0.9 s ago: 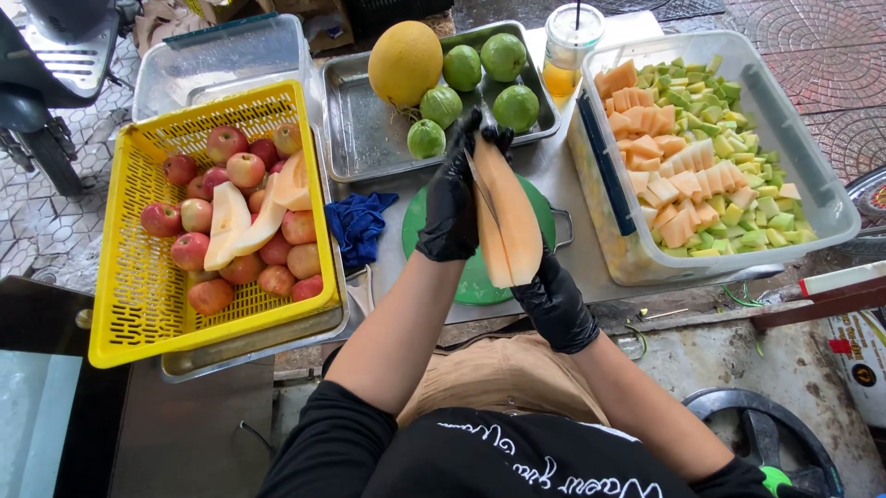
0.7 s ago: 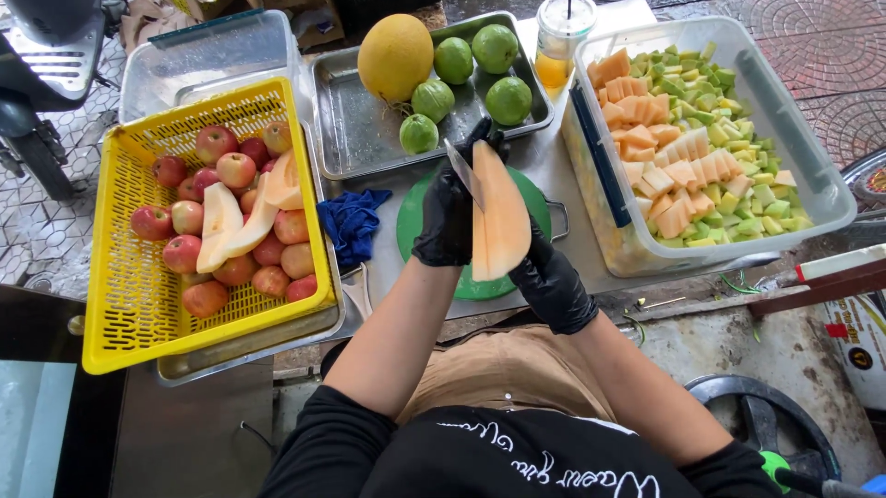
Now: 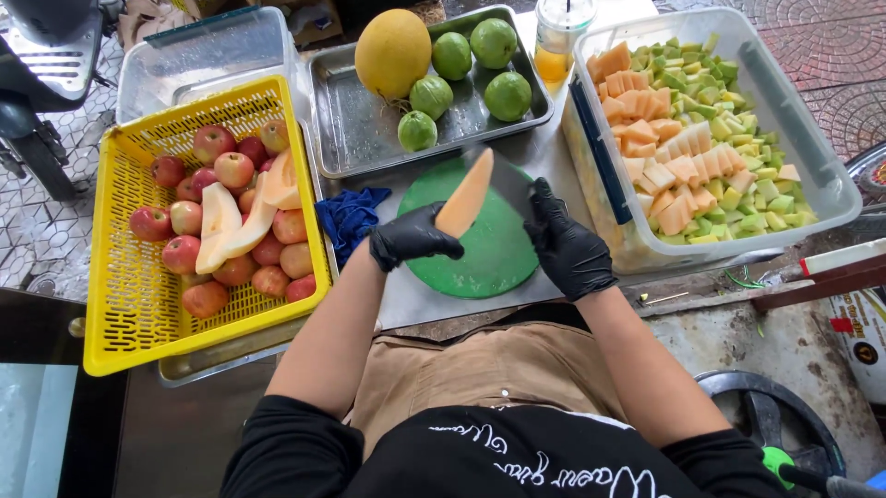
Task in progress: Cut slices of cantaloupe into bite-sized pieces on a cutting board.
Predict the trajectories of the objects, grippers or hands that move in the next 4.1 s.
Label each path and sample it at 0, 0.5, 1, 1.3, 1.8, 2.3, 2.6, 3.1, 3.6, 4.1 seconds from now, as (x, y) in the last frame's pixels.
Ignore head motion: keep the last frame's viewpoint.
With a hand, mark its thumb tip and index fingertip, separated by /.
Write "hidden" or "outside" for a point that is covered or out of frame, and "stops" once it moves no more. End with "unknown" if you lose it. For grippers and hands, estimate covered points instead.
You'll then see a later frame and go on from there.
kitchen knife: (511, 187) (531, 199) (527, 222) (504, 220) (488, 221) (480, 230) (475, 238) (464, 230) (459, 251) (503, 270)
peeled cantaloupe slice: (468, 198) (436, 179) (485, 233) (482, 237) (475, 235) stops
peeled cantaloupe slice: (458, 198) (428, 153) (412, 185) stops
left hand: (462, 251)/(465, 222) (427, 177)/(409, 159) (470, 254)/(481, 216) (470, 255)/(470, 221) (463, 259)/(457, 229) (460, 264)/(453, 235) (457, 269)/(447, 242) (451, 280)/(438, 260) (444, 276)/(433, 270) (456, 270)/(435, 249)
right hand: (525, 231)/(534, 184) (541, 251)/(563, 210) (549, 261)/(541, 227) (534, 262)/(513, 224) (524, 262)/(504, 224) (515, 266)/(495, 232) (513, 276)/(490, 238) (501, 277)/(479, 239) (496, 287)/(472, 253) (531, 294)/(517, 261)

